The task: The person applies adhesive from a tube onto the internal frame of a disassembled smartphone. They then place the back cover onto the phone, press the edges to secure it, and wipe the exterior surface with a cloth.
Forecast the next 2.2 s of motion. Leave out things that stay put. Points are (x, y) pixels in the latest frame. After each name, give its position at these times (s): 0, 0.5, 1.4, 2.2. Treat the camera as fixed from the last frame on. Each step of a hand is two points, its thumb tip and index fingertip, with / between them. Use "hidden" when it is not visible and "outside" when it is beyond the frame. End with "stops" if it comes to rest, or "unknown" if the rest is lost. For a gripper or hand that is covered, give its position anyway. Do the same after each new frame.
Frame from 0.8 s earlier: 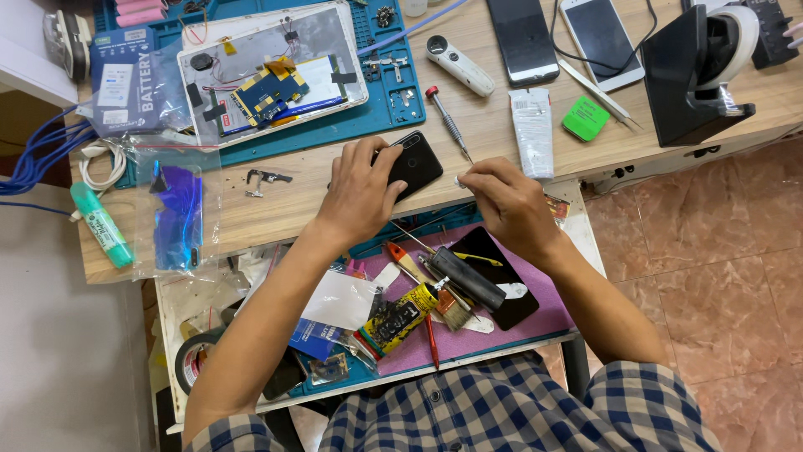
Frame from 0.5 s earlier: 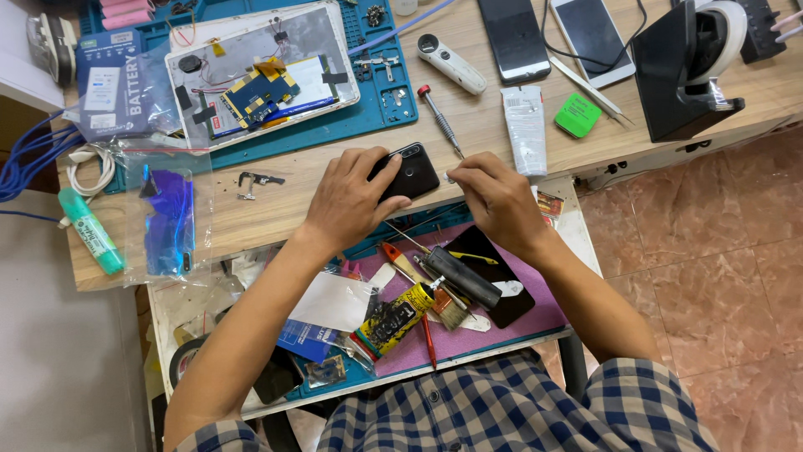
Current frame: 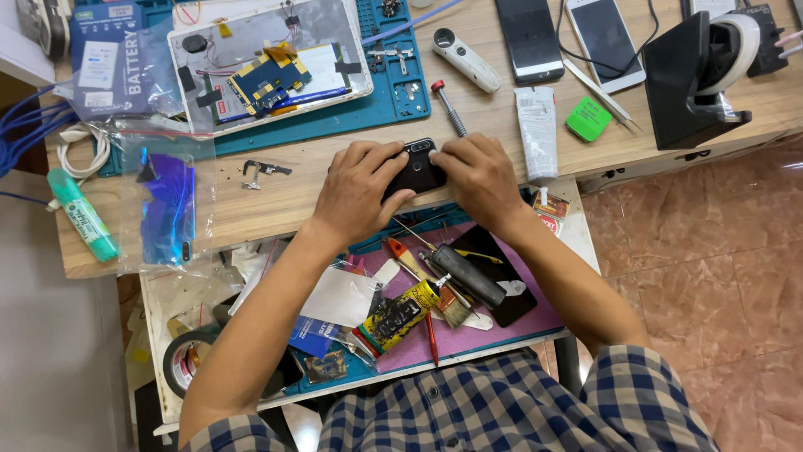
small white cloth wad: (433, 154) (429, 160) (424, 155) (412, 195)
left hand: (412, 194)/(406, 158) (410, 196)/(404, 160) (409, 195)/(403, 159) (393, 203)/(404, 163)
right hand: (444, 166)/(434, 168) (444, 168)/(431, 173) (439, 167)/(428, 168) (422, 191)/(414, 197)

